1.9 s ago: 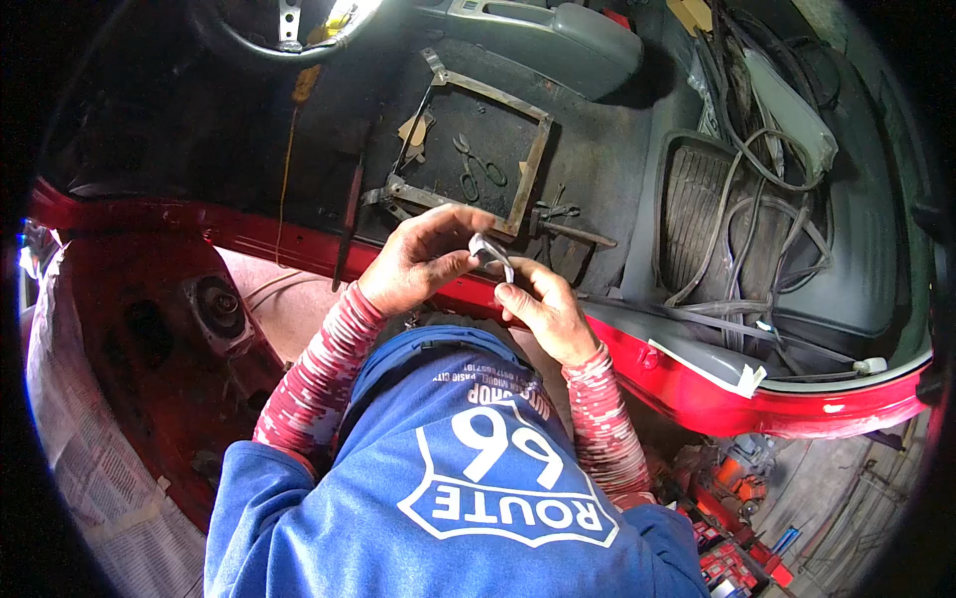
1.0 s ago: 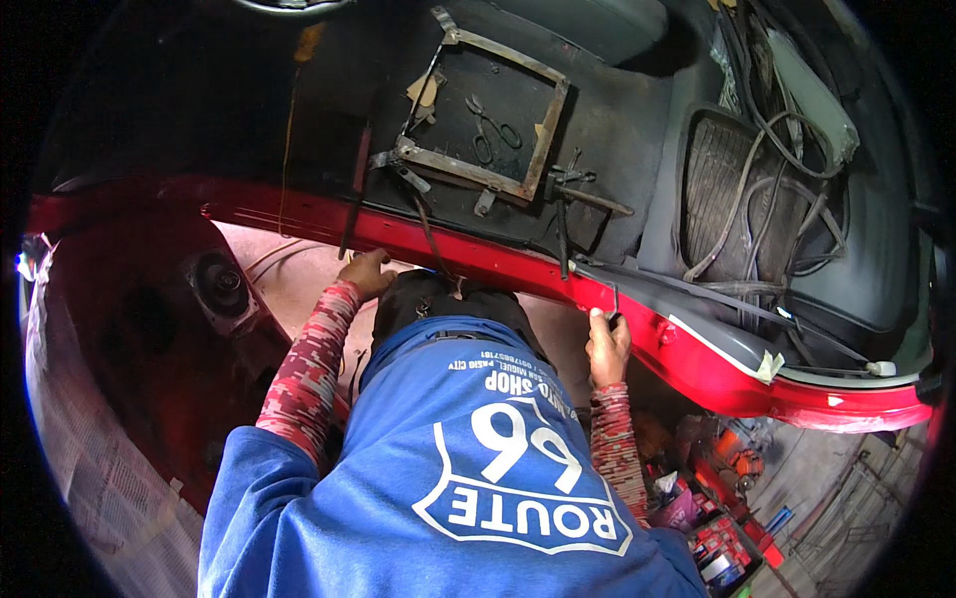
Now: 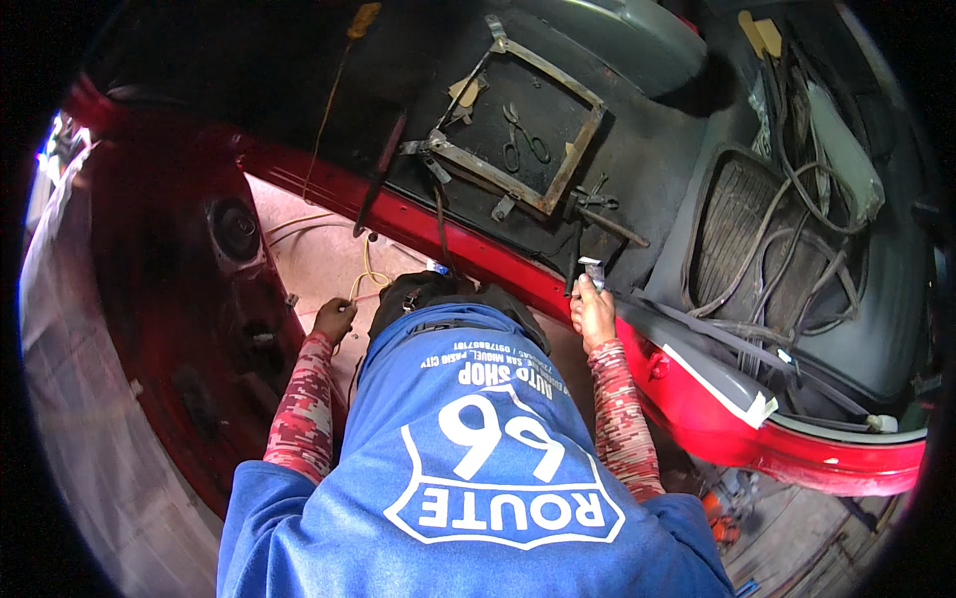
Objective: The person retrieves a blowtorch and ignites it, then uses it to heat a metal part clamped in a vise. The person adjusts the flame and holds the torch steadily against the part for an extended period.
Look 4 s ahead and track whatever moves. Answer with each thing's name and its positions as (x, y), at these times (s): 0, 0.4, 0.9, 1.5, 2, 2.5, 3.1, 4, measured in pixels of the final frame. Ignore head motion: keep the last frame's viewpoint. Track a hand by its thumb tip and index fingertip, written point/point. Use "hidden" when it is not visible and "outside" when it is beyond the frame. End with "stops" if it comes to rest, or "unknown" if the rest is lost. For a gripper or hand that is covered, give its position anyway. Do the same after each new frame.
small bent metal bracket: (592, 272) (589, 269) hidden hidden (596, 229) (539, 365) (596, 393) (623, 397)
dark steel hammer: (609, 226) (609, 226) (599, 220) (599, 220) (575, 224) (522, 381) (585, 404) (609, 410)
red car door: (164, 321) (164, 321) (164, 321) (164, 321) (164, 321) (164, 321) (312, 491) (489, 592)
left hand: (354, 305)/(352, 305) (381, 369)/(380, 369) (406, 459)/(408, 460) (443, 465)/(445, 469) (422, 470)/(430, 464) outside/(364, 594) (383, 595)/(376, 593) (539, 552)/(510, 574)
right hand: (584, 274)/(577, 294) (581, 276)/(578, 293) (614, 235)/(619, 233) (609, 236)/(619, 227) (574, 253)/(583, 260) (536, 394)/(545, 390) (599, 416)/(608, 401) (626, 416)/(631, 410)

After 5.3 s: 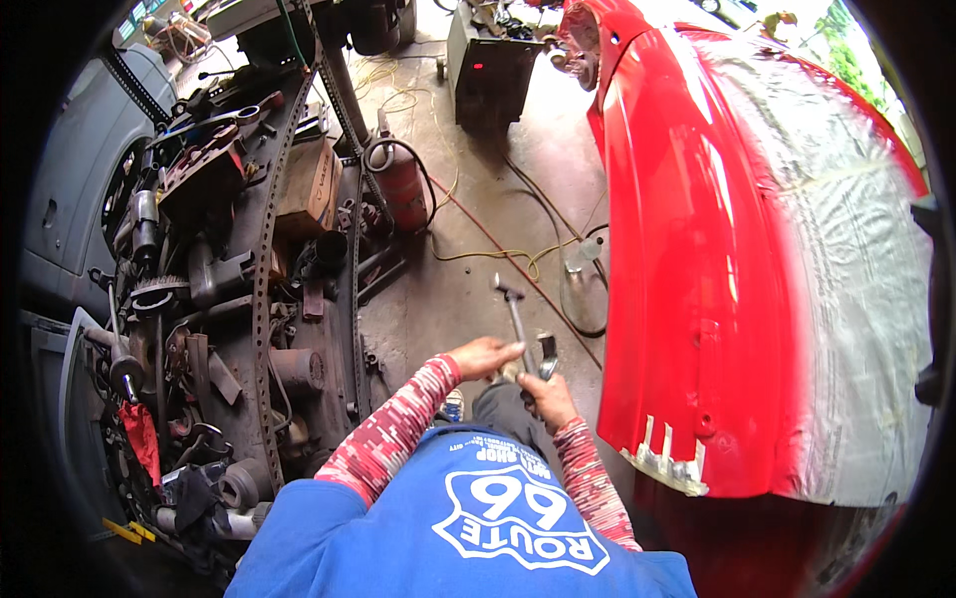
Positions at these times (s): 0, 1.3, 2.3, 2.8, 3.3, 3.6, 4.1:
small bent metal bracket: (547, 356) (536, 41) (523, 23) (491, 10) outside outside outside
dark steel hammer: (515, 317) (451, 56) hidden hidden (370, 68) (375, 58) (368, 43)
left hand: (522, 349)/(512, 362) (450, 61)/(442, 67) (414, 62)/(414, 73) (385, 86)/(377, 95) (372, 65)/(366, 74) (374, 57)/(371, 64) (371, 41)/(363, 51)
right hand: (520, 375)/(521, 385) (530, 44)/(529, 56) (519, 26)/(522, 29) (490, 9)/(493, 12) outside outside outside

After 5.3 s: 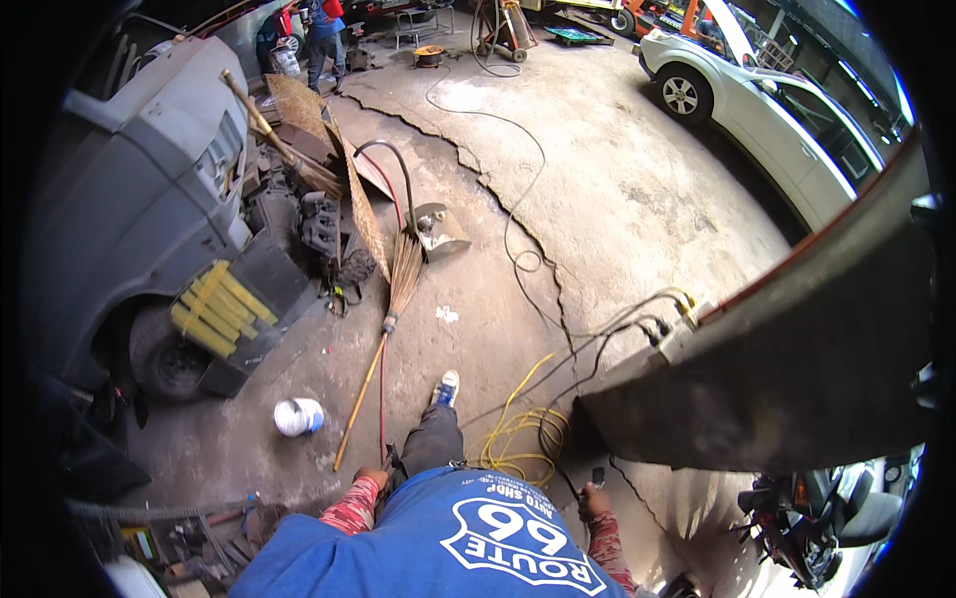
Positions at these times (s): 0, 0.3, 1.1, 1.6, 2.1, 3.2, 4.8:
small bent metal bracket: (596, 477) (604, 362) (587, 148) (529, 43) outside hidden (487, 22)
dark steel hammer: (388, 462) (366, 365) (459, 108) (496, 39) (499, 4) hidden (483, 22)
left hand: (384, 478)/(380, 482) (361, 379)/(358, 389) (448, 182)/(447, 194) (494, 41)/(491, 46) (492, 8)/(491, 11) outside unknown
right hand: (586, 483)/(575, 494) (561, 442)/(554, 454) (582, 154)/(585, 158) (523, 44)/(519, 48) (495, 0)/(492, 3) (496, 22)/(497, 24) (479, 22)/(479, 22)

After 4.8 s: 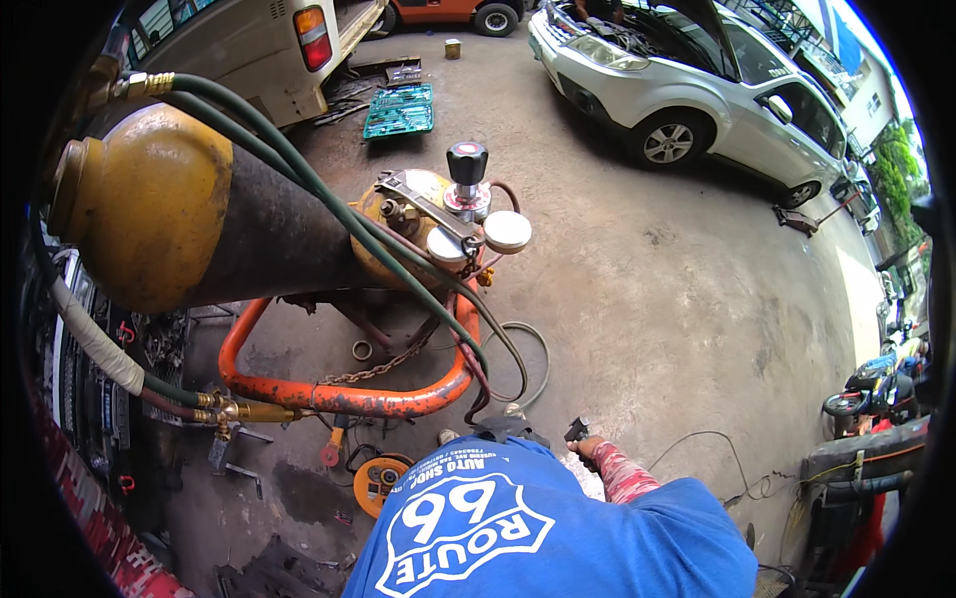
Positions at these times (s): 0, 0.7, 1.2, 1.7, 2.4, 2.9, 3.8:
small bent metal bracket: (578, 425) (580, 423) (612, 346) (603, 316) (590, 277) (600, 293) (580, 270)
dark steel hammer: (575, 437) (578, 435) (617, 363) (611, 333) (603, 293) (606, 302) (589, 281)
adjustable wrench on a chain: (427, 208) (427, 208) (427, 208) (402, 198) (454, 267) (439, 276) (467, 249)
right hand: (564, 444)/(577, 453) (569, 442)/(583, 450) (606, 367)/(618, 371) (610, 329)/(623, 330) (590, 299)/(603, 298) (601, 312)/(614, 308) (580, 290)/(594, 288)

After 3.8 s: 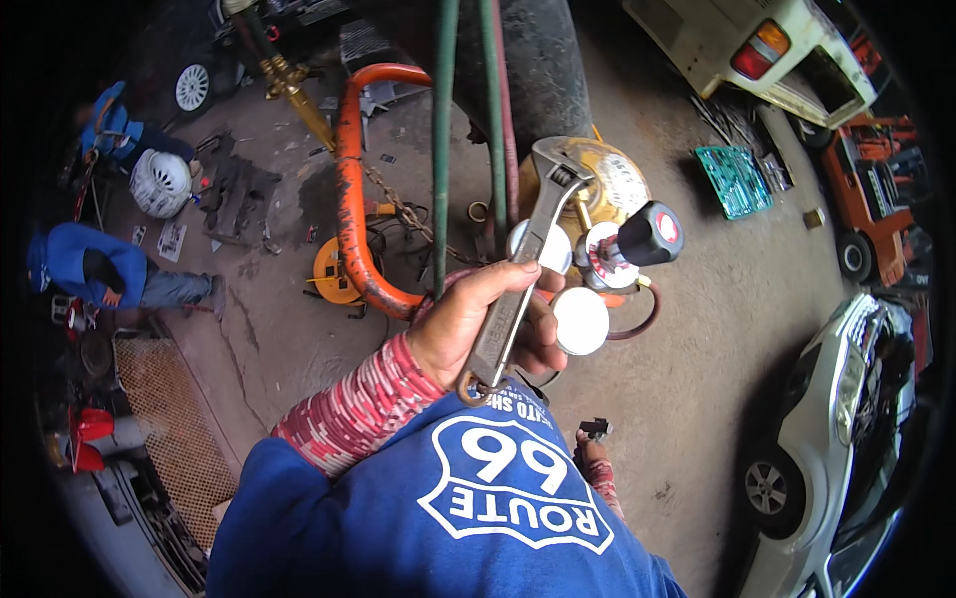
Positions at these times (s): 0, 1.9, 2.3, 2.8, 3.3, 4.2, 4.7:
small bent metal bracket: (600, 425) (624, 292) (667, 276) (769, 279) (845, 283) (758, 283) (716, 289)
dark steel hammer: (589, 437) (571, 351) (602, 357) (701, 395) (794, 295) (685, 325) (660, 342)
adjustable wrench on a chain: (518, 269) (548, 239) (575, 237) (679, 218) (693, 215) (656, 218) (637, 232)
left hand: (526, 264)/(561, 299) (426, 531)/(569, 368) (455, 541)/(604, 417) (845, 407)/(866, 293) (735, 391)/(742, 358) (502, 287)/(503, 304) (487, 248)/(498, 255)
right hand: (578, 428)/(582, 444) (526, 318)/(544, 280) (566, 311)/(581, 278) (813, 286)/(781, 241) (800, 258)/(788, 253) (732, 266)/(723, 273) (683, 291)/(678, 296)

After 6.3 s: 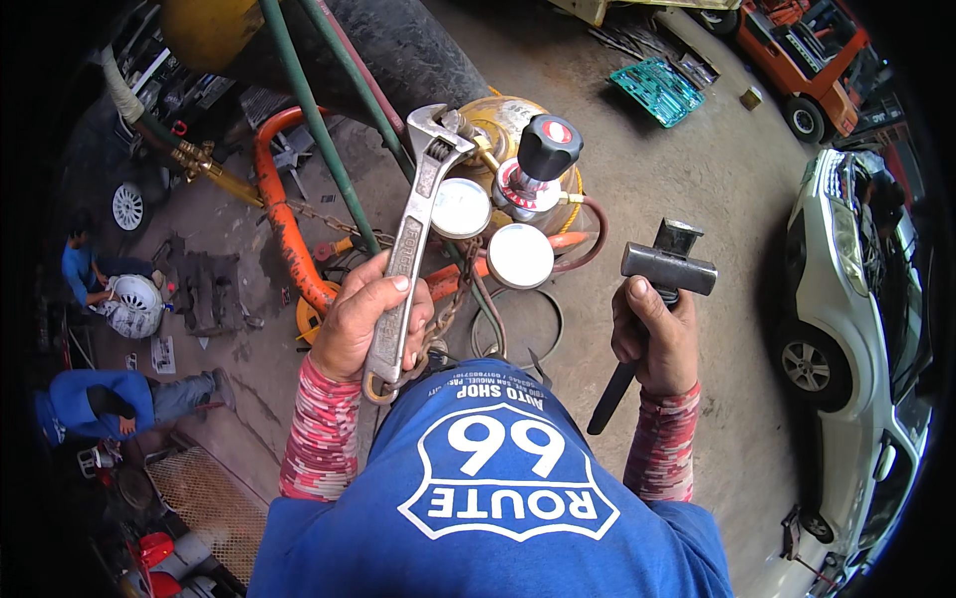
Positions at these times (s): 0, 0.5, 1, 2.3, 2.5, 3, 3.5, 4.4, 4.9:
small bent metal bracket: (677, 239) (652, 286) (632, 300) (529, 366) (482, 373) (482, 446) (591, 493) (218, 480) (139, 493)
dark steel hammer: (645, 326) (627, 363) (619, 372) (472, 429) (432, 429) (423, 472) (493, 502) (252, 518) (170, 525)
adjustable wrench on a chain: (409, 247) (478, 199) (514, 132) (503, 141) (503, 141) (503, 141) (503, 141) hidden hidden
brass gas torch with hoses: (217, 175) (217, 175) (217, 175) (115, 169) hidden hidden hidden (122, 524) hidden
left hand: (410, 278)/(429, 273) (488, 187)/(488, 218) (515, 144)/(493, 141) (106, 149)/(125, 152) unknown
right hand: (638, 275)/(630, 279) (620, 314)/(622, 333) (605, 329)/(607, 337) (467, 389)/(483, 387) (425, 396)/(440, 388) (424, 447)/(439, 435) (518, 477)/(511, 466) (225, 503)/(223, 487) (148, 517)/(150, 506)

